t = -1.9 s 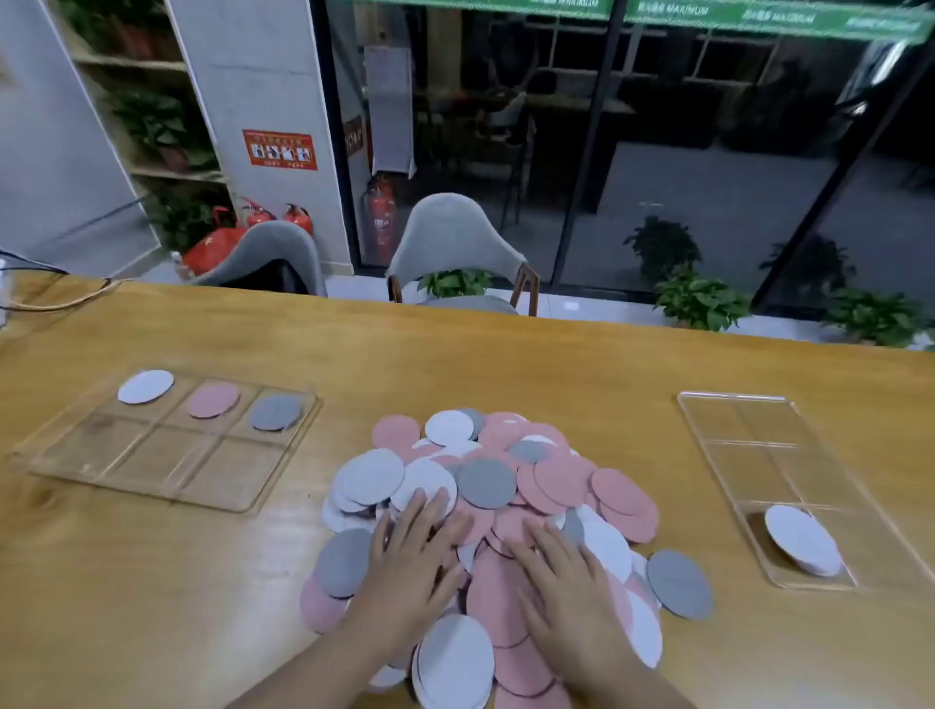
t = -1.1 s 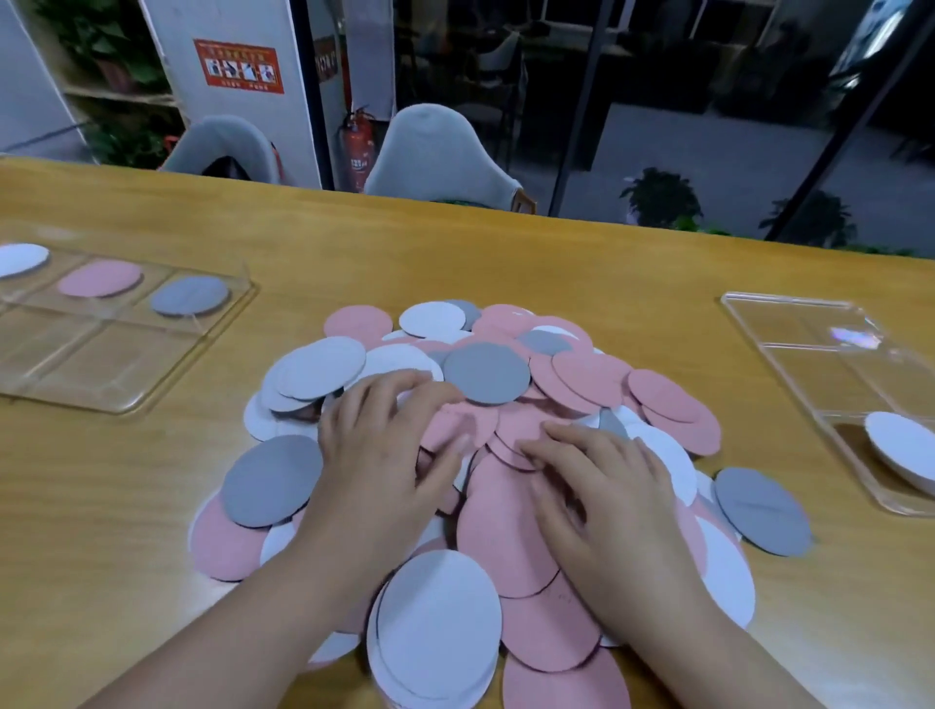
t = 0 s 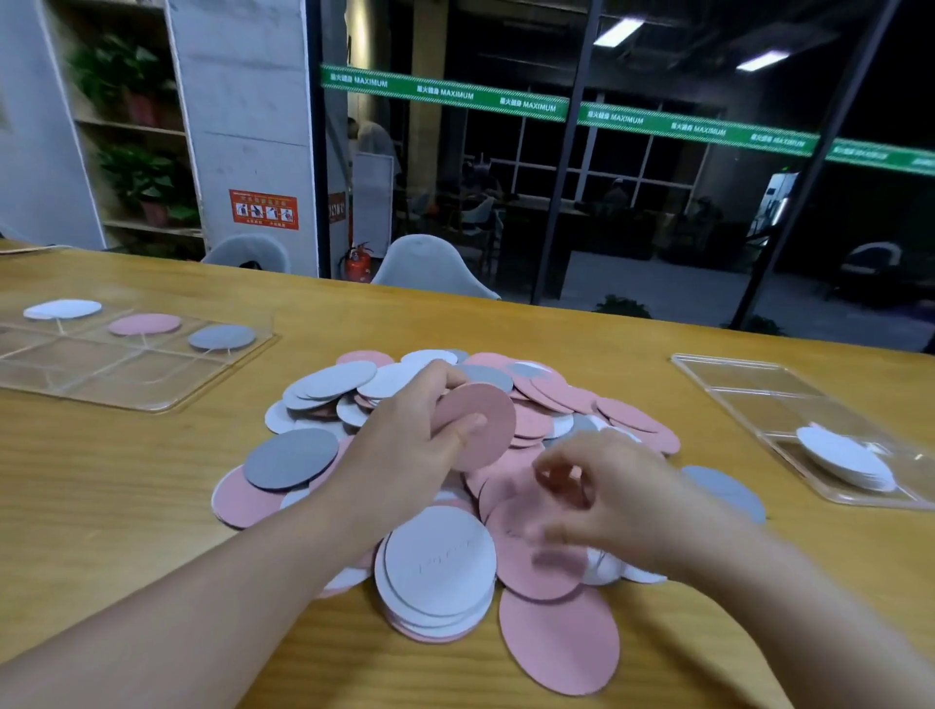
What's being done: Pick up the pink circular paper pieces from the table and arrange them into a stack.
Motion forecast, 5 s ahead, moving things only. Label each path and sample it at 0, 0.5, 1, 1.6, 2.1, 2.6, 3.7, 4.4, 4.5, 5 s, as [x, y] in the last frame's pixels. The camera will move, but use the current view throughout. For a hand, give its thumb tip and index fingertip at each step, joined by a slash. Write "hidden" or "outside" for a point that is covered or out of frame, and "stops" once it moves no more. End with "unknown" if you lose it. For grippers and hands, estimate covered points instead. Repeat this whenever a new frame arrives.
stack of pink paper circles: [473, 425] [484, 435] [490, 430] [504, 449] [506, 459] [516, 462] [519, 437] [506, 453] stops
pink paper circle: [536, 547] [542, 534] [491, 422] hidden hidden hidden hidden hidden hidden hidden
pink paper circle: [540, 527] [540, 527] [540, 527] [544, 531] [519, 457] hidden hidden hidden hidden hidden
pink paper circle: [560, 636] [560, 636] [560, 636] [560, 636] [560, 636] [560, 636] [560, 636] [562, 628] [567, 631] [550, 607]
pink paper circle: hidden hidden hidden hidden hidden [614, 502] [546, 451] [514, 453] stops
left hand: [482, 411]/[483, 398] [485, 415]/[519, 392] [498, 425]/[517, 373] [495, 442]/[543, 398] [511, 417]/[553, 410] [512, 443]/[561, 416] [540, 445]/[547, 371] [496, 432]/[532, 378] [495, 433]/[534, 386] [472, 441]/[531, 405]
right hand: [518, 531]/[530, 477] [527, 508]/[553, 488] [526, 459]/[529, 434] [529, 505]/[540, 480] [540, 444]/[555, 457] [568, 462]/[559, 439] [500, 502]/[526, 395] [541, 652]/[496, 565] [538, 648]/[516, 564] [528, 554]/[554, 546]

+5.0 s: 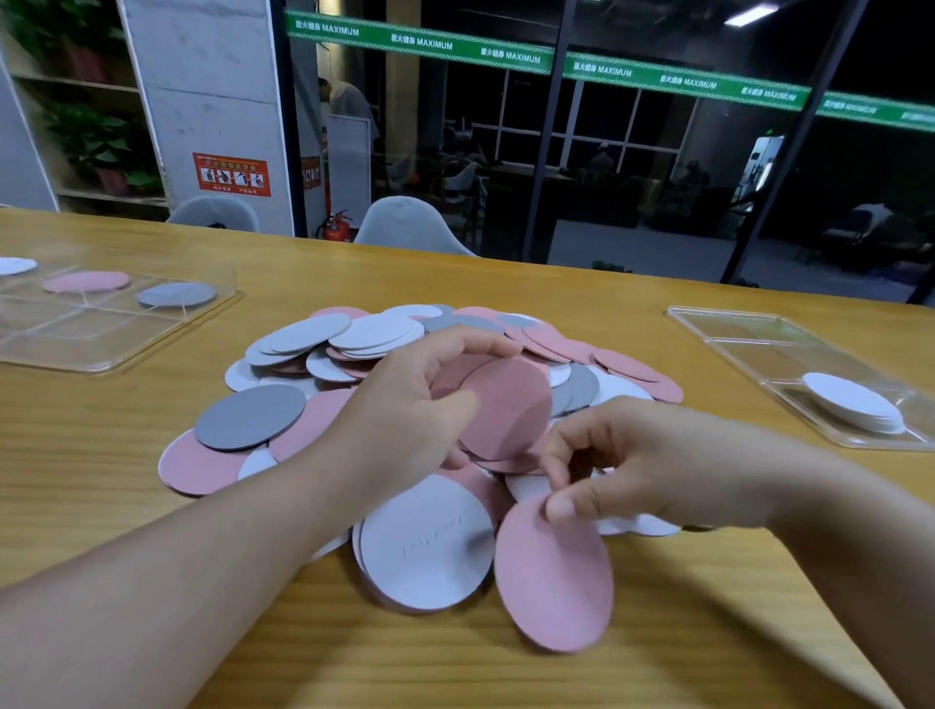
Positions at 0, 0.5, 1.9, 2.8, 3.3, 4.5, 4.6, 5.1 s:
stack of pink paper circles: [500, 406] [484, 387] [443, 339] [449, 356] [380, 403] [406, 359] [400, 363] [353, 348]
pink paper circle: [554, 572] [489, 387] hidden hidden hidden hidden hidden hidden
pair of pink paper circles: hidden hidden [517, 369] [452, 359] hidden hidden hidden hidden
pink paper circle: hidden hidden hidden [523, 373] [507, 366] [429, 356] [408, 362] [354, 348]
left hand: [462, 393]/[529, 344] [481, 361]/[513, 306] [417, 314]/[466, 277] [445, 351]/[488, 280] [366, 385]/[389, 341] [405, 363]/[413, 291] [418, 384]/[423, 295] [353, 346]/[372, 264]
right hand: [530, 513]/[559, 503] [535, 389]/[537, 393] [578, 395]/[561, 380] [545, 389]/[553, 333] [500, 394]/[531, 376] [480, 337]/[467, 340] [461, 344]/[447, 348] [463, 366]/[454, 329]

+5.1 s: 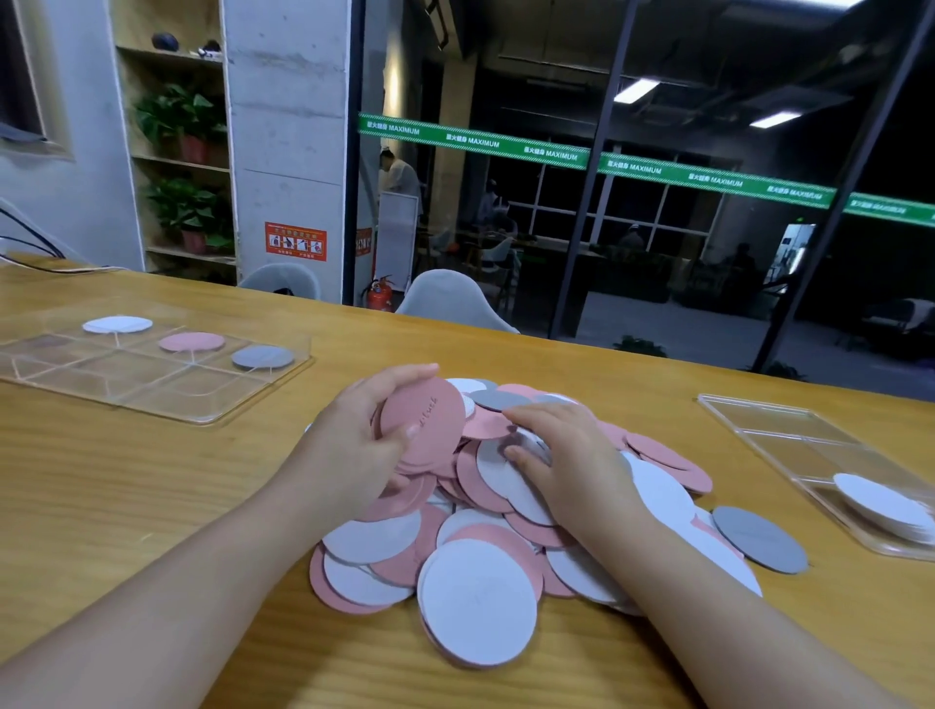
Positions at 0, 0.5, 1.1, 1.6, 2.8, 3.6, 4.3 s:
stack of pink paper circles: [422, 424] [405, 418] [404, 404] [409, 423] [417, 425] [383, 407] [388, 409]
pink paper circle: [486, 424] [500, 421] [478, 426] [409, 423] hidden hidden hidden
left hand: [419, 421]/[446, 358] [389, 418]/[415, 372] [433, 391]/[428, 347] [409, 413]/[433, 363] [423, 418]/[445, 371] [386, 399]/[403, 349] [391, 401]/[404, 351]
right hand: [508, 444]/[502, 409] [544, 424]/[530, 418] [512, 425]/[503, 434] [457, 496]/[448, 437] [461, 487]/[465, 449] [509, 508]/[500, 497] [493, 462]/[475, 453]

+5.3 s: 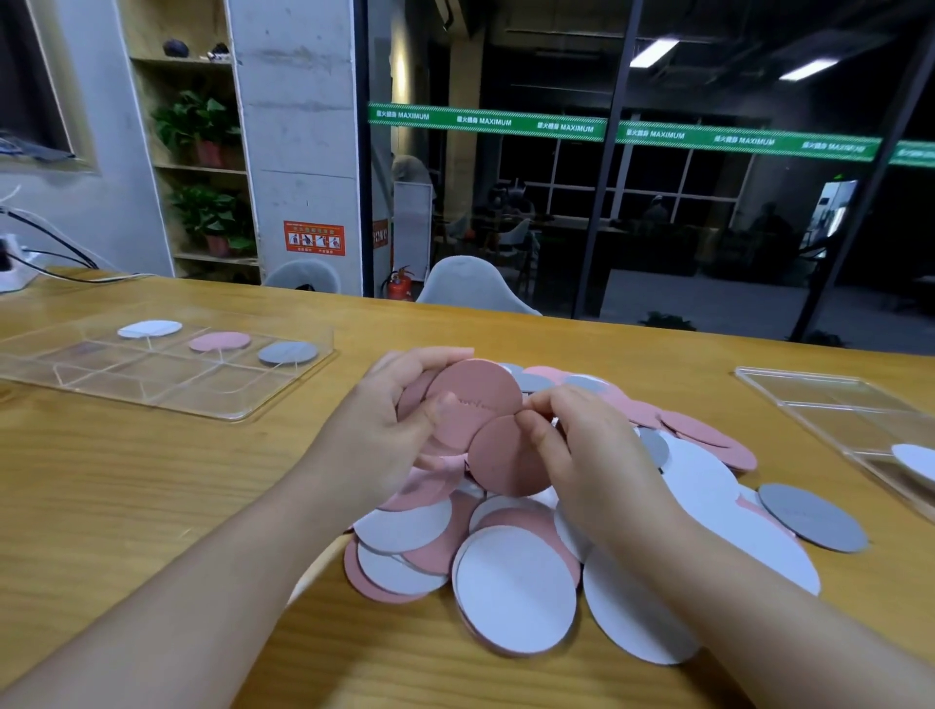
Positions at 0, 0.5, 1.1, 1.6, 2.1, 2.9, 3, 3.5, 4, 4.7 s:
stack of pink paper circles: [460, 405] [479, 432] [459, 435] [469, 444] [479, 459] [470, 452] [470, 454] [485, 444] [437, 410] [437, 426]
pink paper circle: [510, 455] [483, 433] hidden hidden hidden hidden hidden hidden hidden hidden
pink paper circle: [526, 544] [526, 544] [521, 546] [494, 476] [480, 460] hidden hidden hidden hidden hidden
pink paper circle: hidden hidden hidden hidden [587, 480] [540, 458] [513, 444] [492, 446] [438, 410] hidden
pink paper circle: hidden hidden hidden hidden hidden hidden hidden hidden [507, 455] [500, 424]
white paper circle: [516, 589] [516, 589] [502, 625] [495, 636] stops
left hand: [452, 387]/[479, 349] [482, 416]/[506, 372] [461, 419]/[494, 378] [463, 421]/[504, 399] [478, 442]/[510, 398] [476, 428]/[505, 393] [475, 425]/[508, 393] [497, 411]/[508, 386] [428, 405]/[450, 347] [437, 401]/[468, 369]
right hand: [519, 408]/[512, 420] [524, 418]/[517, 428] [532, 561]/[506, 498] [507, 461]/[532, 457] [568, 414]/[562, 408] [557, 444]/[570, 437] [538, 445]/[546, 437] [518, 433]/[532, 438] [526, 478]/[505, 421] [539, 408]/[532, 429]

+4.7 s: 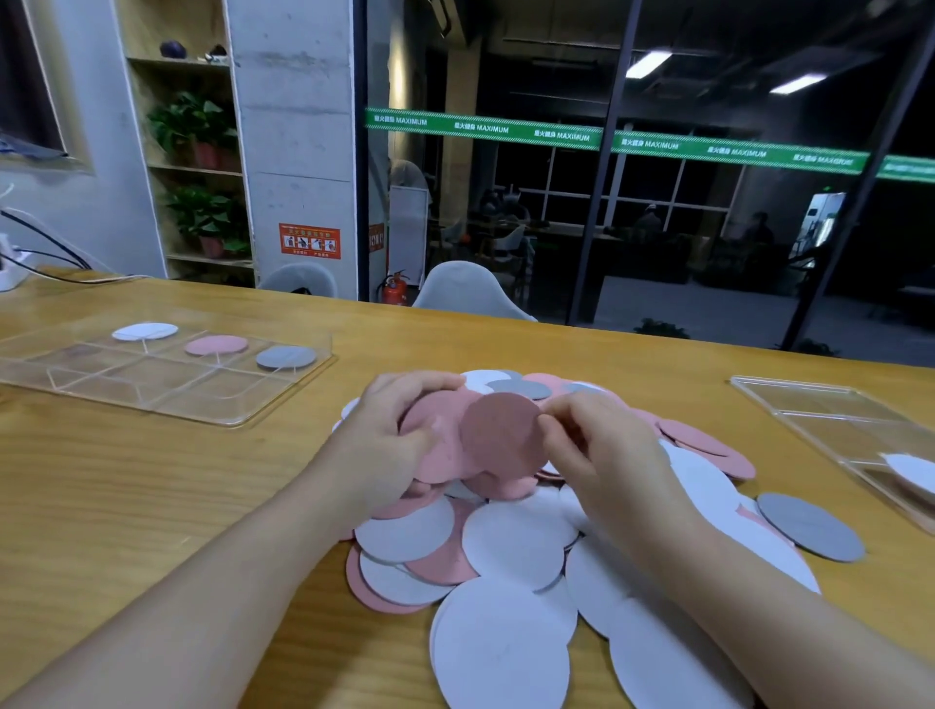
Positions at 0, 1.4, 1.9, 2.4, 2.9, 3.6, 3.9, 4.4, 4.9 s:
stack of pink paper circles: [441, 436] [358, 393] [365, 393] [386, 401] [402, 392] [388, 399] [393, 411] [389, 394] [386, 401]
pair of pink paper circles: hidden [392, 483] [384, 469] [451, 395] [403, 392] hidden hidden hidden hidden
pink paper circle: hidden hidden hidden hidden hidden [447, 436] [443, 402] [390, 394] hidden
pink paper circle: hidden hidden hidden hidden hidden hidden [446, 450] [446, 450] [440, 425]
left hand: [441, 411]/[473, 379] [342, 371]/[324, 330] [357, 374]/[364, 316] [383, 363]/[416, 346] [395, 378]/[406, 316] [373, 384]/[387, 323] [382, 389]/[417, 350] [384, 370]/[403, 333] [388, 379]/[402, 341]
right hand: [543, 418]/[536, 439] [396, 513]/[416, 473] [409, 468]/[422, 467] [487, 367]/[473, 381] [443, 434]/[461, 428] [447, 418]/[466, 430] [466, 378]/[465, 391] [453, 458]/[447, 430] [469, 422]/[468, 431]

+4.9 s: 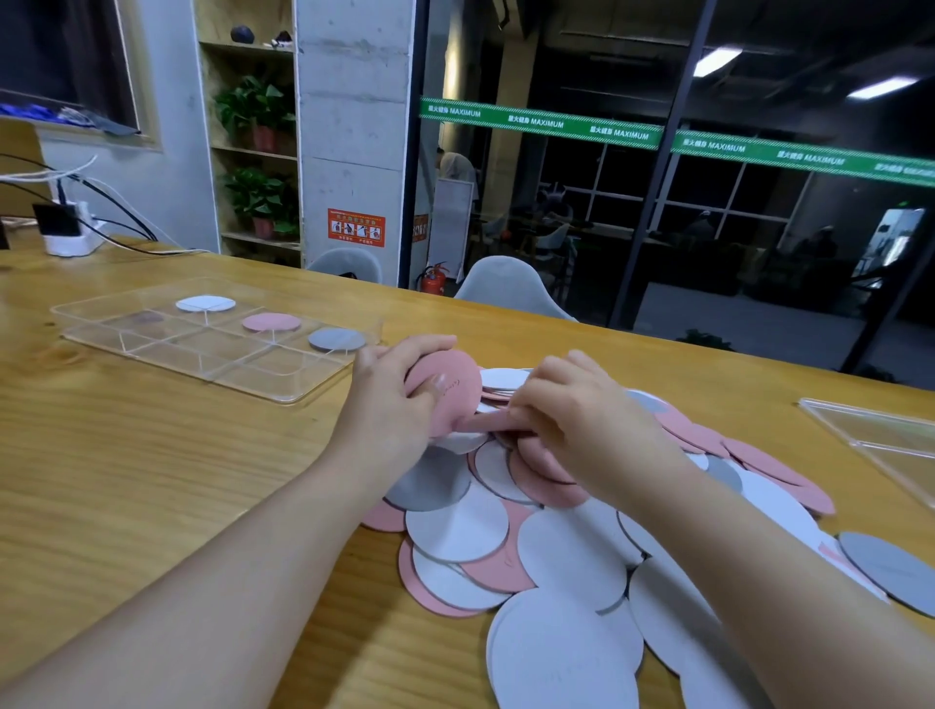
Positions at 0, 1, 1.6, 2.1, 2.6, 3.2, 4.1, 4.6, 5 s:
stack of pink paper circles: [443, 392] [479, 419] [456, 404] [489, 424] [419, 353] [400, 350] [475, 383] [453, 377] [464, 396]
pink paper circle: [546, 458] [545, 459] [564, 436] [507, 423] [427, 351] hidden hidden hidden hidden
pink paper circle: [384, 513] [384, 513] [384, 513] [384, 513] [384, 513] [377, 461] [479, 384] [456, 377] [470, 396]
pink paper circle: [500, 556] [500, 556] [500, 556] [500, 556] [500, 556] [500, 556] [500, 556] [487, 544] [496, 499]
gray paper circle: [427, 479] [427, 479] [427, 479] [427, 479] [418, 477] [430, 469] [447, 456] stops
left hand: [445, 369]/[464, 331] [483, 397]/[501, 357] [451, 383]/[475, 350] [505, 415]/[514, 370] [410, 349]/[418, 299] [396, 339]/[398, 295] [473, 375]/[488, 318] [431, 361]/[442, 321] [451, 381]/[463, 339]
right hand: [527, 420]/[524, 430] [534, 491]/[583, 476] [559, 414]/[596, 437] [512, 405]/[527, 413] [387, 514]/[388, 495] [390, 446]/[416, 466] [537, 367]/[517, 386] [462, 595]/[472, 538] [506, 475]/[530, 522]

